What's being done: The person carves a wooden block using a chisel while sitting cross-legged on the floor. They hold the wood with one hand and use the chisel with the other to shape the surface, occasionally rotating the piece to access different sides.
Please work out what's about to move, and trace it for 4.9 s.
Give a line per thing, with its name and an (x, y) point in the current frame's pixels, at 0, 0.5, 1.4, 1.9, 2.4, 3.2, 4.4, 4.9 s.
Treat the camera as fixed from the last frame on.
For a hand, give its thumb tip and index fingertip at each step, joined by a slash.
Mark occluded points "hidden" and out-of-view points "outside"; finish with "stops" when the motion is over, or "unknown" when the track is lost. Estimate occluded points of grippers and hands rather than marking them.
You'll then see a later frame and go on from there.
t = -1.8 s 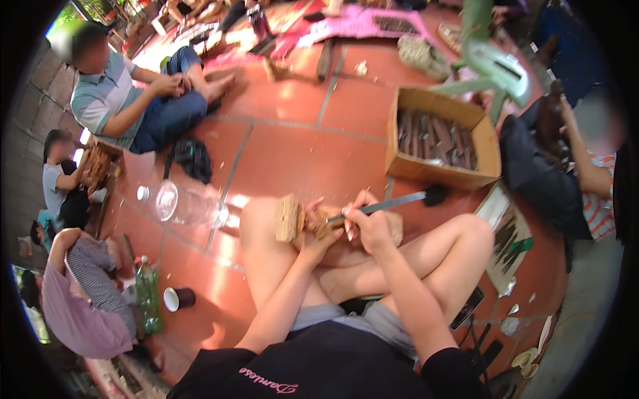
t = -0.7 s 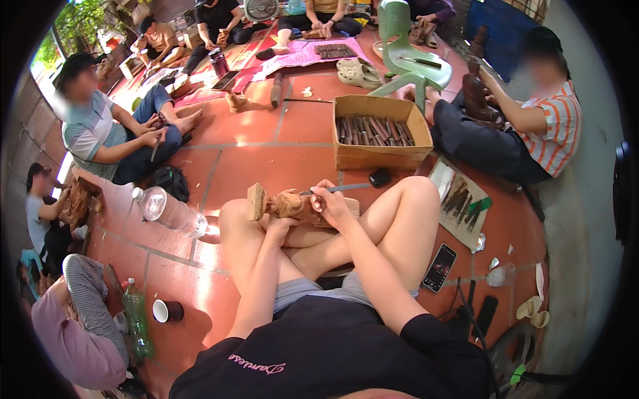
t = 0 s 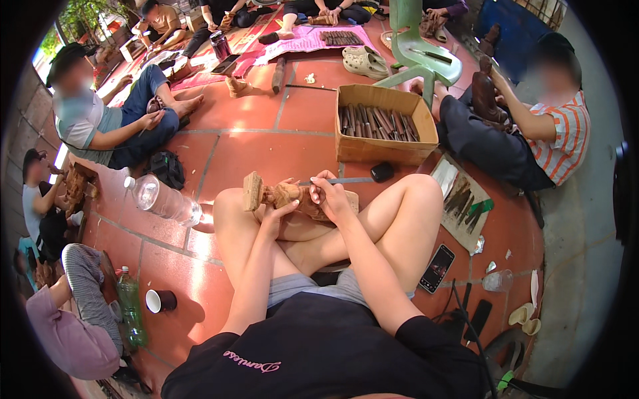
carved wooden figurine: (296, 199) (297, 198) (289, 199) (293, 209) (289, 207) (292, 213) (291, 219) (292, 220)
flat metal chisel: (333, 182) (336, 182) (336, 180) (328, 183) (322, 179) (319, 172) (307, 173) (307, 173)
left hand: (297, 203)/(290, 182) (282, 190)/(291, 182) (290, 202)/(291, 184) (298, 223)/(298, 194) (299, 226)/(303, 188) (299, 227)/(299, 199) (301, 238)/(296, 206) (300, 238)/(295, 204)
right hand: (315, 178)/(319, 180) (314, 179)/(318, 180) (316, 174)/(311, 175) (295, 185)/(299, 188) (299, 185)/(298, 189) (300, 182)/(299, 185) (292, 185)/(289, 181) (289, 182)/(285, 179)

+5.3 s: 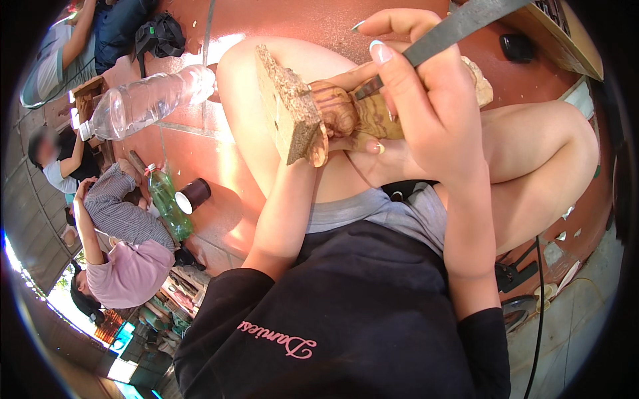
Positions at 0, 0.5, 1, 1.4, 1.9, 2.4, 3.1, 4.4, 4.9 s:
carved wooden figurine: (365, 110) (367, 109) (366, 108) (367, 102) (372, 95) (387, 88) (379, 73) (386, 80) (381, 80)
flat metal chisel: (441, 36) (437, 34) (440, 36) (460, 44) (465, 42) (559, 113) (496, 115) (490, 121) (495, 116)
left hand: (380, 156)/(378, 74) (382, 160)/(382, 71) (376, 160)/(380, 70) (385, 152)/(388, 57) (375, 135)/(382, 53) (366, 85)/(374, 39) (360, 66)/(364, 32) (367, 76)/(371, 37) (364, 77)/(368, 33)
right hand: (382, 55)/(373, 33) (379, 49)/(364, 35) (388, 47)/(373, 32) (411, 42)/(389, 29) (400, 44)/(371, 41) (543, 114)/(572, 74) (528, 113)/(468, 76) (445, 99)/(443, 91) (446, 88)/(446, 85)

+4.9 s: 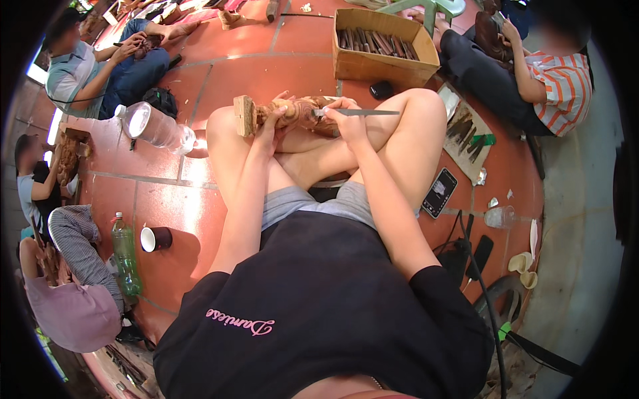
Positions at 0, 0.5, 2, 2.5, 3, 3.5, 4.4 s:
flat metal chisel: (356, 113) (352, 109) hidden hidden (578, 258) (360, 109) (358, 107)
left hand: (284, 107)/(287, 94) (288, 109)/(291, 96) (297, 115)/(301, 105) (283, 116)/(285, 105) (292, 113)/(294, 101) (284, 108)/(288, 98) (288, 113)/(290, 101)

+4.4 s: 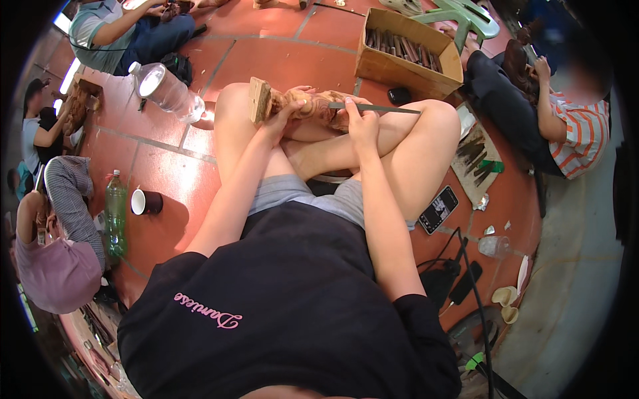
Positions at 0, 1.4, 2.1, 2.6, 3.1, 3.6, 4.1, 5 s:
flat metal chisel: (374, 108) (367, 106) (365, 106) (369, 109) (364, 108) (374, 106) (359, 100) (368, 102)
left hand: (303, 100)/(307, 89) (302, 98)/(307, 88) (300, 97)/(305, 88) (297, 93)/(304, 86) (298, 94)/(304, 87) (297, 93)/(303, 87) (293, 90)/(302, 86) (301, 96)/(305, 87)
right hand: (348, 98)/(342, 100) (345, 96)/(339, 98) (343, 97)/(337, 97) (339, 101)/(336, 98) (342, 99)/(335, 115) (345, 94)/(339, 110) (337, 94)/(331, 108) (343, 93)/(336, 104)

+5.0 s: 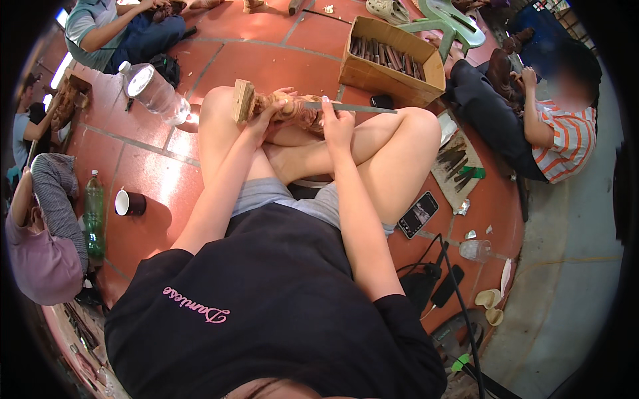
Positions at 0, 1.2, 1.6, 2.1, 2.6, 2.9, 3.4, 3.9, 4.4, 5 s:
flat metal chisel: (350, 108) (341, 110) (350, 111) (354, 111) (338, 106) (346, 108) (336, 103) (331, 107) (319, 112) (319, 109)
right hand: (326, 99)/(318, 110) (319, 102)/(313, 119) (324, 104)/(318, 118) (329, 101)/(321, 120) (316, 98)/(308, 121) (321, 98)/(312, 120) (310, 97)/(304, 117) (310, 100)/(299, 115) (308, 110)/(305, 126) (403, 214)/(426, 215)

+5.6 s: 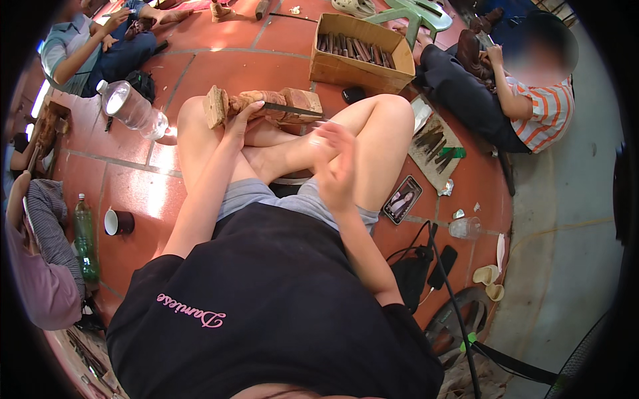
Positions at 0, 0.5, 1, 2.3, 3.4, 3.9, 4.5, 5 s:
flat metal chisel: (291, 110) (290, 110) (291, 109) (289, 111) (303, 107) (311, 112) (307, 110) (315, 110)
right hand: (319, 144)/(328, 126) (314, 134)/(324, 120) (382, 217)/(401, 210) (400, 177)/(412, 175) (298, 103)/(296, 105) (279, 109)/(286, 96) (282, 105)/(285, 96) (286, 103)/(286, 97)

